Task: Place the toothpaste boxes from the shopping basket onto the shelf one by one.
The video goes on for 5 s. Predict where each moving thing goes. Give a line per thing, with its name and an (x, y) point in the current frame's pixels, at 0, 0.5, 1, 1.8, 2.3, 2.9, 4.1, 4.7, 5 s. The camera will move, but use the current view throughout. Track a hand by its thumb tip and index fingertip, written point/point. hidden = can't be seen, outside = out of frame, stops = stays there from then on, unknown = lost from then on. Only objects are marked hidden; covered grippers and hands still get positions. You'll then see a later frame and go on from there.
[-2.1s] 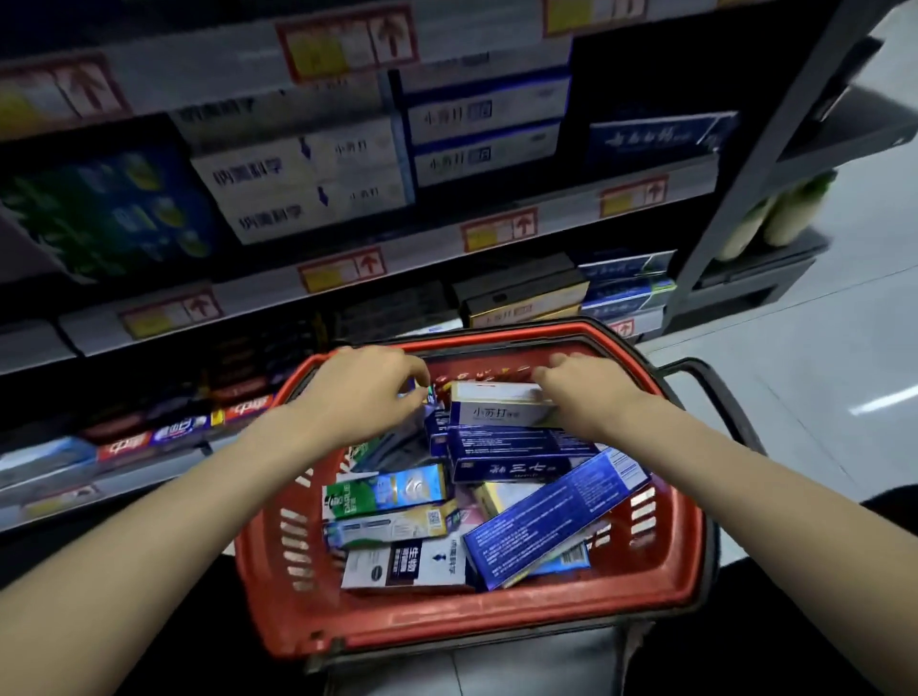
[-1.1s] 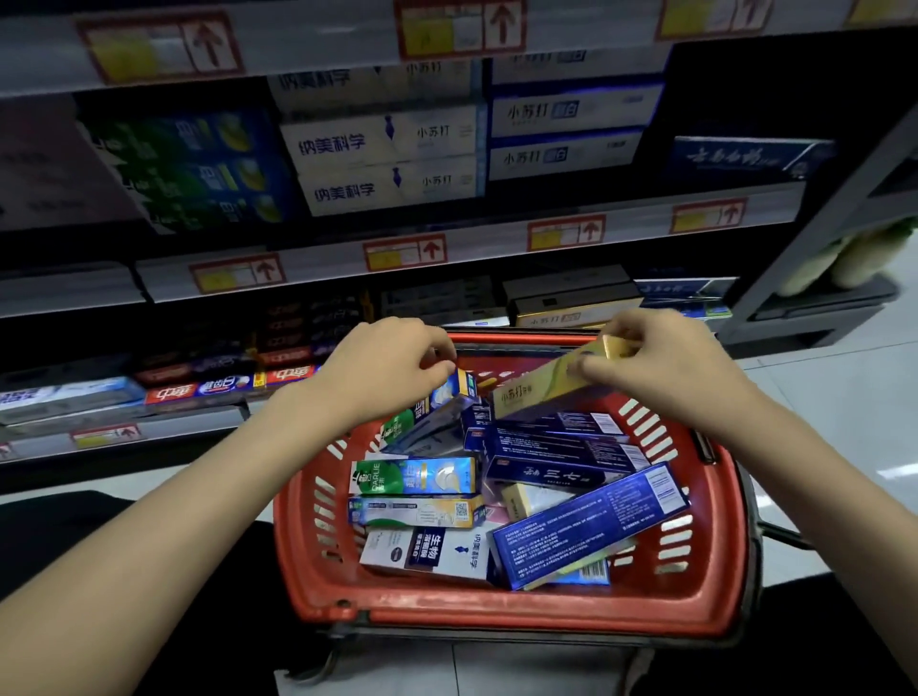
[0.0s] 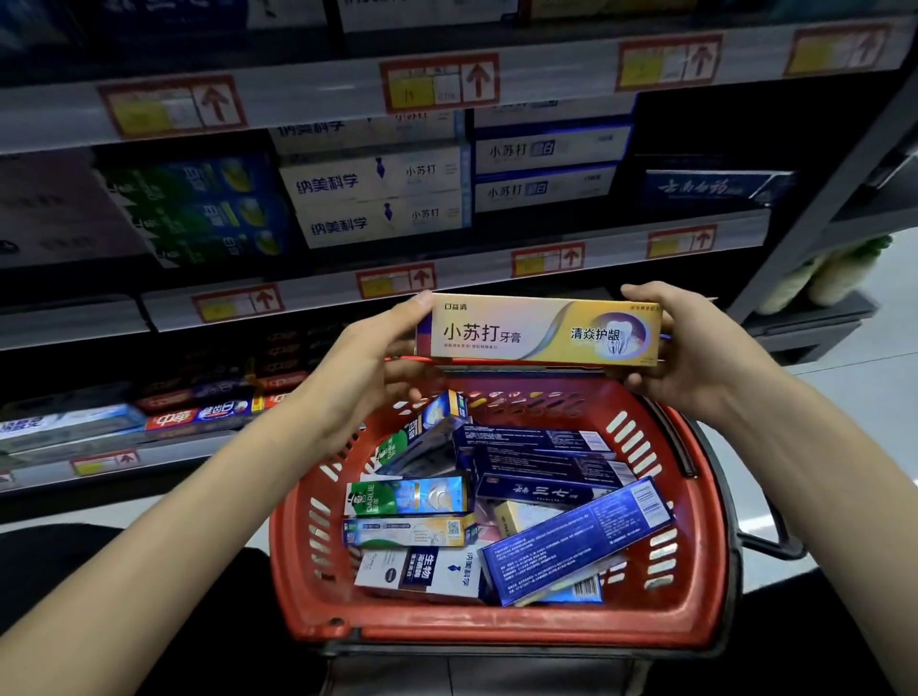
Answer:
yellow and white toothpaste box: (539, 332) (529, 310) (545, 312) (644, 314) (707, 202) outside outside outside outside
left hand: (426, 297)/(451, 321) (422, 285)/(449, 320) (440, 279)/(466, 316) (543, 281)/(549, 290) (587, 171)/(563, 159) unknown
right hand: (616, 290)/(619, 322) (631, 271)/(602, 305) (644, 287)/(629, 313) (751, 306)/(742, 302) (829, 224)/(822, 186) outside outside unknown

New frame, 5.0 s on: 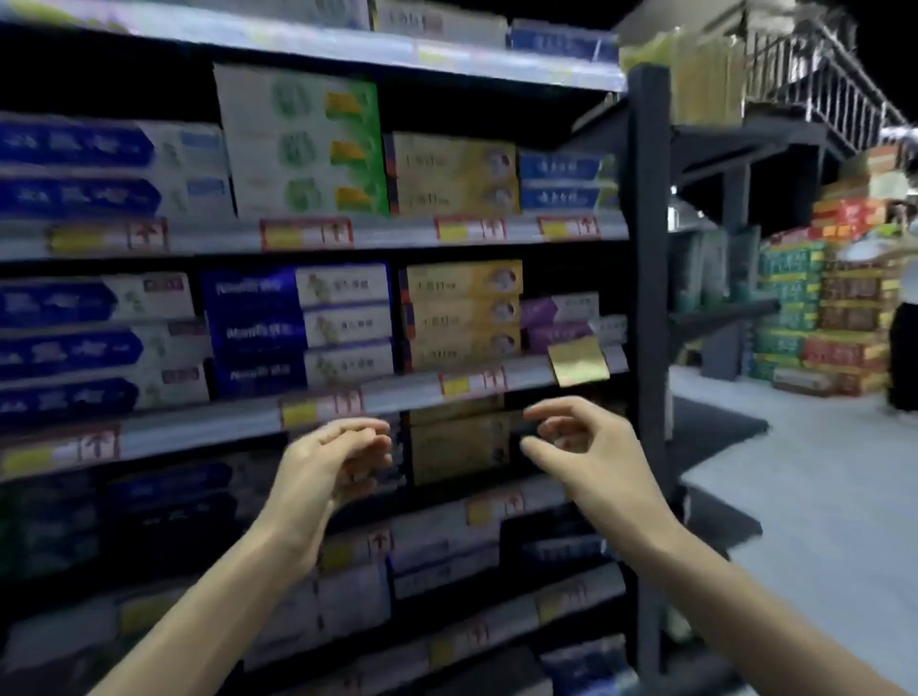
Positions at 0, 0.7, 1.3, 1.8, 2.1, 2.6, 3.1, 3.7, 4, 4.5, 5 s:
left hand: (367, 432)/(388, 431) outside outside outside outside outside outside outside outside outside outside
right hand: (522, 440)/(524, 420) outside outside outside outside outside outside outside outside outside outside

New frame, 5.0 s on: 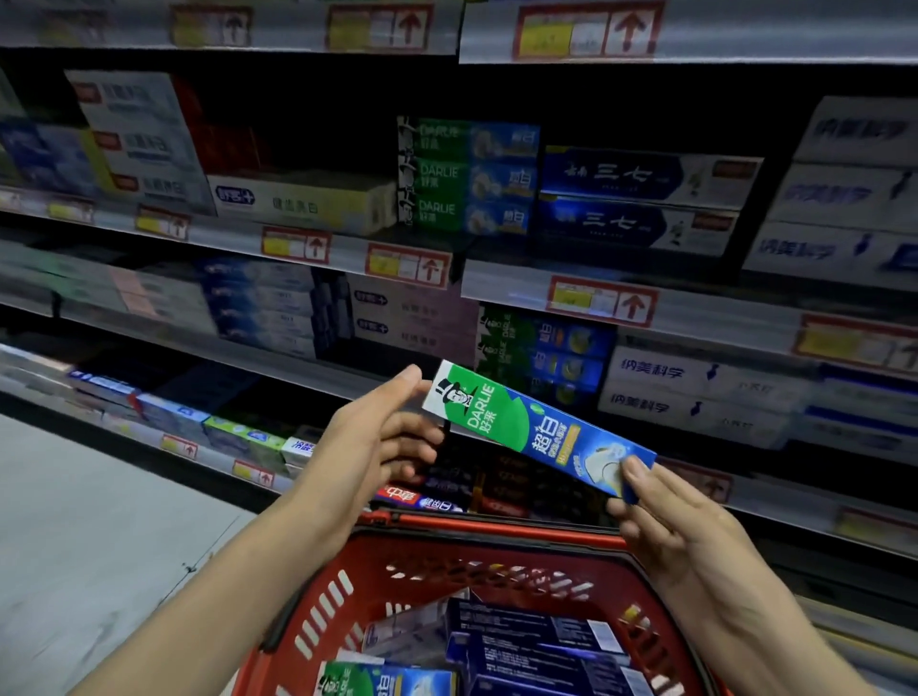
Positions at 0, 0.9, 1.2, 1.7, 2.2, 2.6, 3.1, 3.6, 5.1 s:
green and blue Darlie toothpaste box: (539, 431) (511, 433) (533, 433) (501, 401) (457, 304) (458, 226) stops
green and blue Darlie toothpaste box: (387, 682) (387, 682) (387, 682) (387, 682) hidden hidden hidden hidden (411, 688)
left hand: (417, 374)/(438, 393) (406, 415)/(430, 381) (425, 434)/(430, 376) (389, 407)/(386, 376) (355, 293)/(353, 271) (343, 229)/(369, 202) (371, 214)/(375, 197) (334, 276)/(370, 260) outside/(436, 654)
right hand: (622, 479)/(599, 459) (618, 473)/(612, 430) (622, 484)/(646, 412) (589, 452)/(610, 394) (511, 328)/(538, 290) (500, 231)/(533, 205) (509, 233)/(520, 228) (545, 275)/(549, 217) outside

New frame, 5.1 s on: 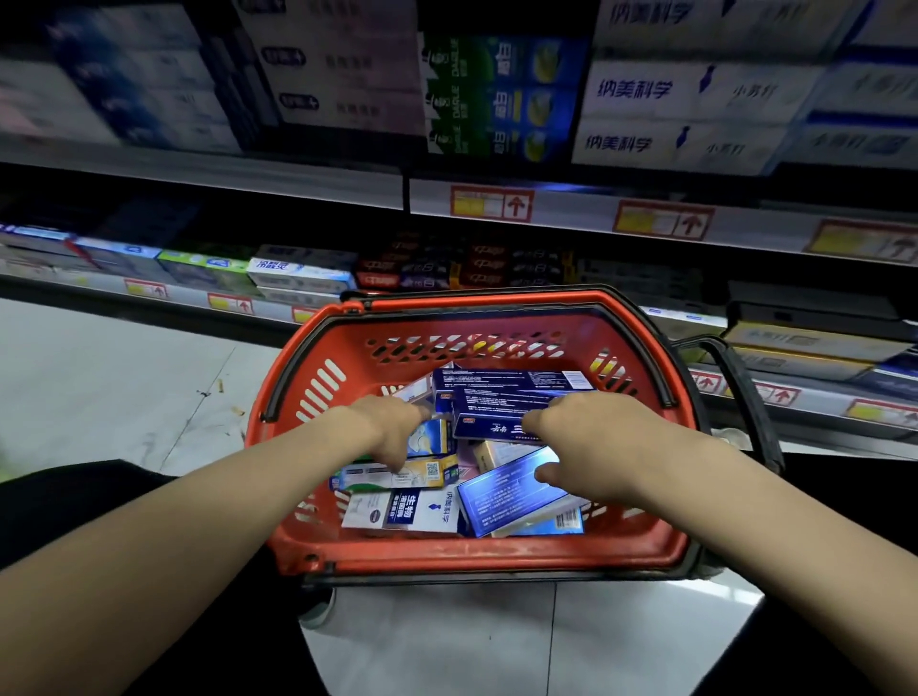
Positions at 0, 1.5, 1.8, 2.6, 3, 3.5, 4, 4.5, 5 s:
green and blue Darlie toothpaste box: (409, 439) (507, 307) (574, 262) (530, 222) (532, 222) (509, 174) outside outside outside
left hand: (396, 466)/(428, 414) (473, 215)/(502, 246) (448, 263)/(463, 275) (424, 217)/(447, 203) (390, 204)/(433, 163) (359, 177)/(389, 163) (221, 32)/(237, 17) outside outside
right hand: (538, 464)/(539, 437) (508, 281)/(513, 291) (578, 263)/(594, 249) (612, 265)/(639, 257) (615, 236)/(616, 202) (606, 173)/(596, 138) outside outside outside

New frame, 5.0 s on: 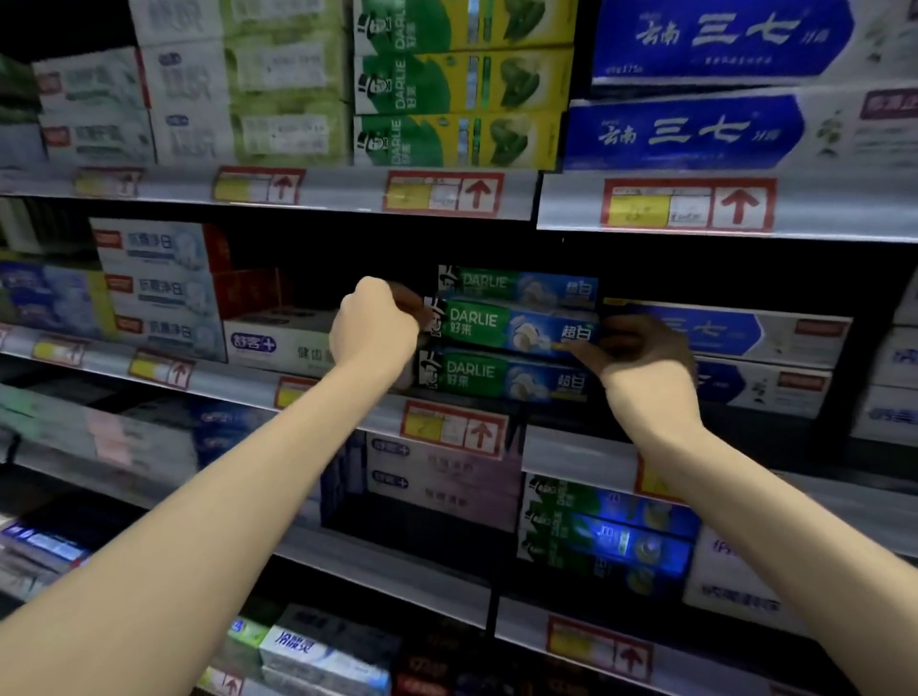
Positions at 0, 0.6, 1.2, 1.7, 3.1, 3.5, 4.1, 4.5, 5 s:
left hand: (400, 314)/(400, 310) (391, 412)/(418, 414) outside outside outside outside outside outside outside
right hand: (569, 340)/(595, 326) (666, 410)/(676, 364) outside outside outside outside outside outside outside

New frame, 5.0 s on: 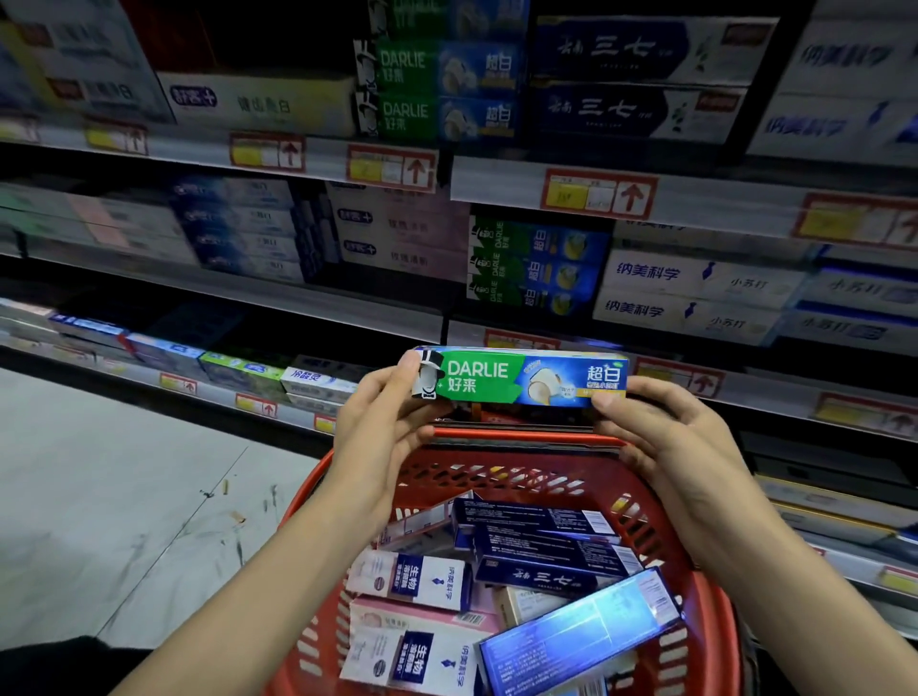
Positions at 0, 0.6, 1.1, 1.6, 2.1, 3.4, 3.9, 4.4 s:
green and blue Darlie toothpaste box: (522, 379) (474, 248) (434, 19) (443, 15) outside hidden hidden hidden
shiny blue toothpaste box: (581, 633) (581, 633) (581, 633) (581, 633) (581, 633) (581, 633) (587, 631) (589, 590)
left hand: (418, 360)/(424, 374) (348, 255)/(349, 240) (335, 36)/(328, 26) (356, 15)/(350, 14) (300, 38)/(326, 21) (468, 369)/(490, 366) (569, 619)/(526, 595) (555, 623)/(550, 550)
right hand: (597, 402)/(612, 382) (556, 308)/(587, 280) (512, 45)/(529, 52) (505, 12)/(524, 24) (572, 34)/(574, 28) (633, 377)/(629, 361) (581, 475)/(573, 461) (619, 465)/(614, 451)

